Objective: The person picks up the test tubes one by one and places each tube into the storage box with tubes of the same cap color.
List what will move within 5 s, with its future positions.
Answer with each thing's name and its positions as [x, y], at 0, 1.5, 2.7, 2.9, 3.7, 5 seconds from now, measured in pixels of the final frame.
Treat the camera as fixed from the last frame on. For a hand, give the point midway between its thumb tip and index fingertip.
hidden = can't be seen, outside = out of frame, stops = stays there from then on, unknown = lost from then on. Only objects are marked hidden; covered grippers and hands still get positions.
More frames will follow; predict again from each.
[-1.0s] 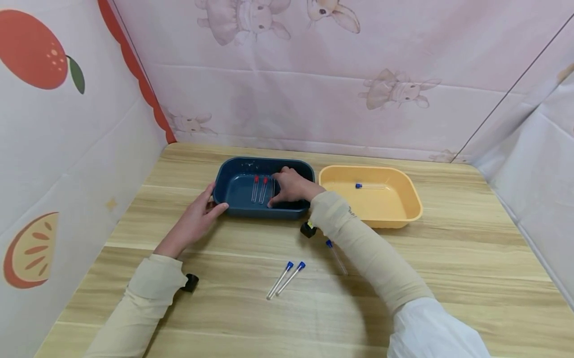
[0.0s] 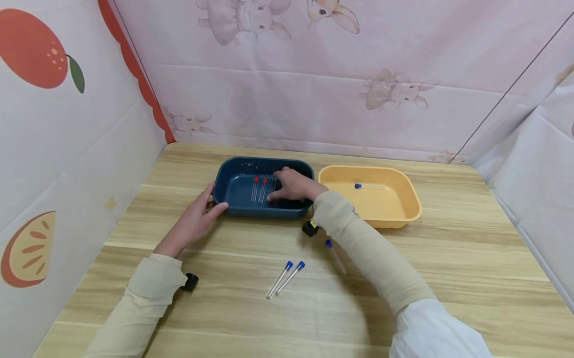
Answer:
right hand: [267, 185] [327, 171] [397, 179] [403, 183] [412, 196] [406, 204]

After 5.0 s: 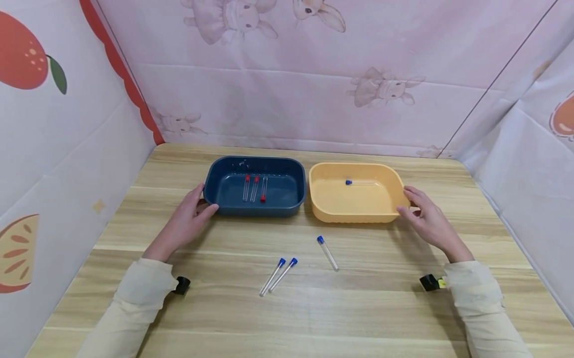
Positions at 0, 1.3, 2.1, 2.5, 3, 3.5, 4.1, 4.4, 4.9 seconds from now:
left hand: [206, 192] [232, 222] [261, 260] [271, 272] [273, 274] [273, 275] [274, 278] stops

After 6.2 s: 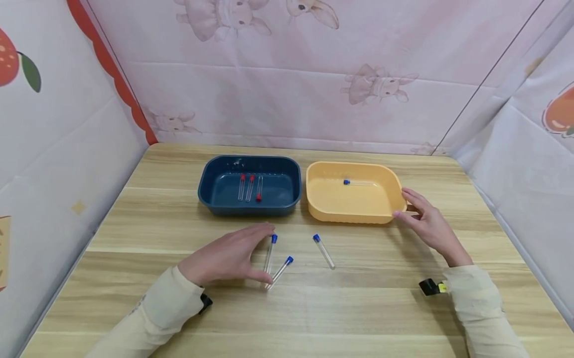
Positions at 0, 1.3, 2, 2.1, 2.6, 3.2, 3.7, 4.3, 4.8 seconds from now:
blue-capped test tube: [270, 255] [312, 204] [336, 186] [340, 185] [344, 183] [347, 185] [348, 189] [347, 193] [346, 196]
left hand: [271, 253] [311, 206] [336, 186] [339, 185] [344, 185] [346, 191] [345, 195] stops

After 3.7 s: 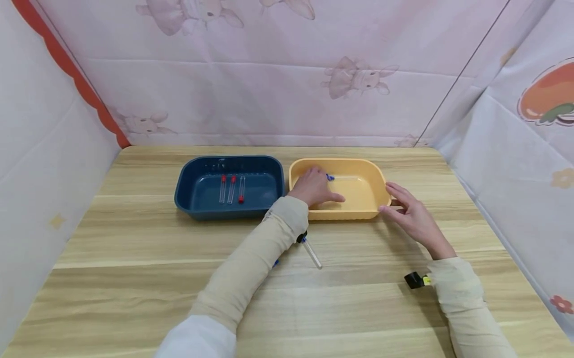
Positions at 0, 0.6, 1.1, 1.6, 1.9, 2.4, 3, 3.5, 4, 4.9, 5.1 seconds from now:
left hand: [330, 192] [328, 194] [329, 196] [336, 176] [337, 172] [323, 186] [294, 225] [275, 255] [264, 268] [262, 278] [264, 279]

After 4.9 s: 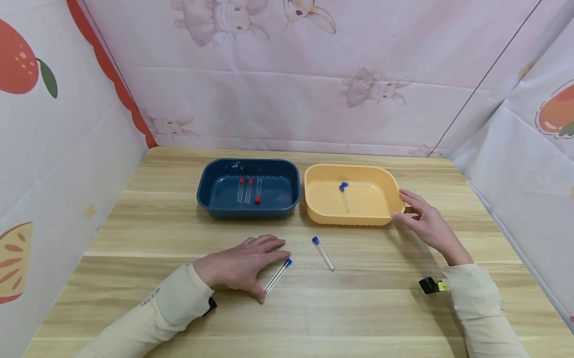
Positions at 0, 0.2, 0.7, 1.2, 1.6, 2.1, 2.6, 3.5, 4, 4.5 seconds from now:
blue-capped test tube: [278, 275] [278, 275] [278, 276] [279, 276] [278, 276] [282, 270] [290, 262] [307, 238] [319, 218] [327, 200]
left hand: [277, 275] [278, 276] [279, 277] [278, 279] [278, 279] [283, 270] [289, 262] [308, 239] [319, 220] [326, 203]

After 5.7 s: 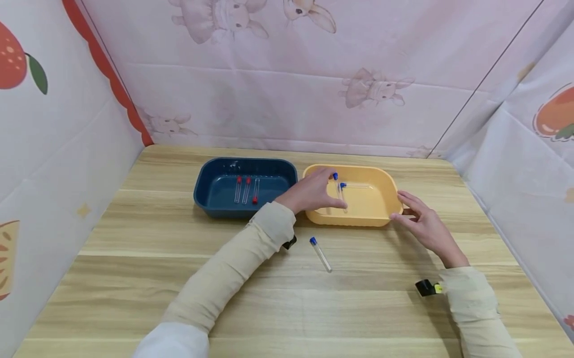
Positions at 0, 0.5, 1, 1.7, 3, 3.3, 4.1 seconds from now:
blue-capped test tube: [338, 187] [340, 189] [340, 192] [342, 196] stops
left hand: [338, 189] [340, 193] [337, 201] [337, 204] [339, 200] [338, 196] [330, 183]

